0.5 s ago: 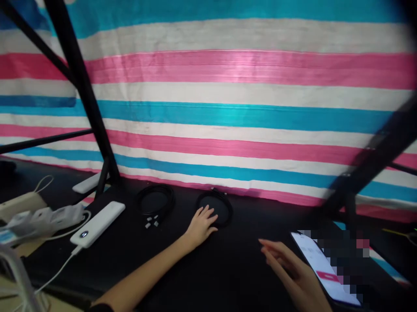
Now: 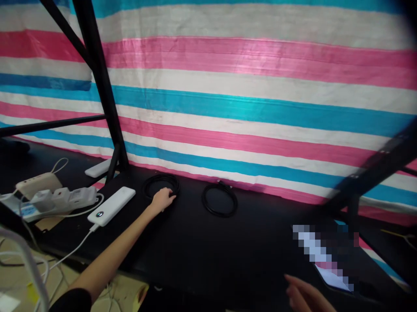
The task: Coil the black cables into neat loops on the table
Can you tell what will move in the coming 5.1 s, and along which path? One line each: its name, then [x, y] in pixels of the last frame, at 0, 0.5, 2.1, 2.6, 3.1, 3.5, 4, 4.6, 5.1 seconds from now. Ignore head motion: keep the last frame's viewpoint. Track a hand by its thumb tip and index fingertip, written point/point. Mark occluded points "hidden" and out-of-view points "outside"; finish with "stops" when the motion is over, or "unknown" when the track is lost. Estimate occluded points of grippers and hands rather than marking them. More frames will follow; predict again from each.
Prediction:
black cable: [160, 188] [137, 164] [185, 204] [196, 205] [201, 211] [192, 198] [199, 205] [203, 194] [209, 214]
left hand: [175, 195]/[173, 194] [134, 164]/[141, 169] [105, 168]/[102, 173] [72, 171]/[78, 176] [99, 169]/[94, 183] [160, 184]/[160, 192] [189, 194]/[188, 202] [173, 180]/[176, 179] [198, 201]/[197, 204]

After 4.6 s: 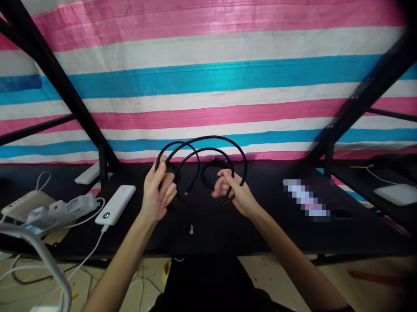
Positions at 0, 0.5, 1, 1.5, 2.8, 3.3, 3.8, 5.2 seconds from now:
black cable: [202, 170] [212, 186] [215, 183] [217, 171] [209, 171] [221, 159] [224, 168] [219, 172]
left hand: [170, 163]/[172, 163] [199, 178]/[198, 181] [210, 178]/[198, 189] [191, 160]/[182, 181] [207, 144]/[194, 162] unknown
right hand: [224, 171]/[218, 176] [227, 171]/[227, 183] [223, 171]/[239, 186] [243, 156]/[256, 177] [221, 149]/[234, 162] [243, 131]/[255, 150] [226, 147]/[235, 160] [225, 164]/[226, 164]

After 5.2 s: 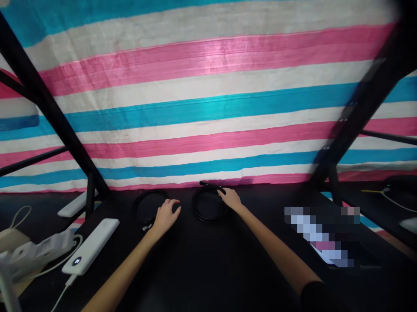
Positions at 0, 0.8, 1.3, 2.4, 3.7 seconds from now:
black cable: [150, 209] [150, 209] [150, 209] [156, 190] [172, 204]
left hand: [180, 207]/[181, 202] [169, 211]/[167, 205] [195, 204]/[193, 204] [135, 195]/[147, 207] [96, 188]/[106, 193]
right hand: [217, 191]/[219, 190] [209, 208]/[207, 199] [224, 200]/[221, 191] [145, 218]/[145, 205] [346, 268]/[340, 271]

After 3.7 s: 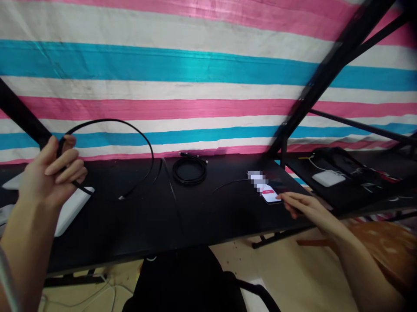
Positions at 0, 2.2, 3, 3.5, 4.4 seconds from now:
black cable: [153, 165] [162, 143] [160, 134] [64, 109] [146, 135]
left hand: [58, 141]/[74, 144] [114, 161]/[113, 155] [169, 153]/[176, 138] [101, 118]/[106, 115] [75, 148]/[79, 152]
right hand: [280, 197]/[276, 200] [245, 64]/[239, 67] [121, 71]/[127, 82] unknown

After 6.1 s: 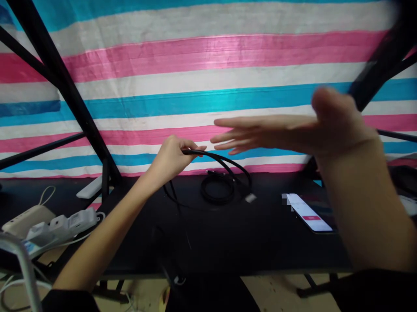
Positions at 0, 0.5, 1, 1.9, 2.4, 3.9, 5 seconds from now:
black cable: [207, 179] [213, 176] [213, 178] [225, 179] [216, 203] [204, 189] [218, 197]
left hand: [206, 151]/[204, 156] [192, 162]/[191, 168] [192, 169]/[189, 179] [193, 210]/[191, 206] [223, 185]/[215, 168] [179, 167]/[168, 190] [201, 178]/[192, 193]
right hand: [244, 147]/[219, 148] [225, 153]/[216, 156] [232, 151]/[248, 167] [243, 153]/[256, 170] [211, 195]/[212, 190] [224, 176]/[239, 186] [218, 171]/[219, 182]

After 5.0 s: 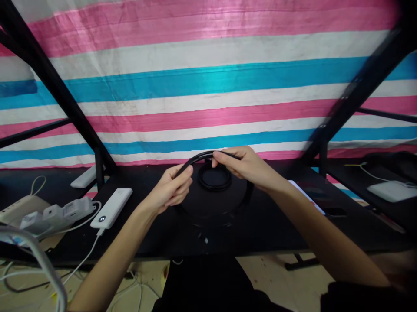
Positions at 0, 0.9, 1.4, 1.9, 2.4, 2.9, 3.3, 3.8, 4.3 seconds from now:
black cable: [212, 184] [187, 158] [192, 170] [199, 171] [208, 157] [203, 158] [209, 177] [216, 181] [220, 187]
left hand: [193, 164]/[185, 180] [148, 155]/[157, 176] [154, 156]/[156, 179] [163, 154]/[162, 175] [208, 195]/[200, 191] [182, 164]/[184, 177] [170, 163]/[178, 182] [200, 176]/[192, 176] [201, 177]/[201, 187]
right hand: [212, 156]/[214, 169] [208, 175]/[205, 168] [228, 167]/[222, 167] [228, 152]/[236, 174] [236, 142]/[242, 163] [228, 151]/[223, 161] [232, 157]/[231, 168] [224, 173]/[229, 177] [230, 181]/[221, 157]

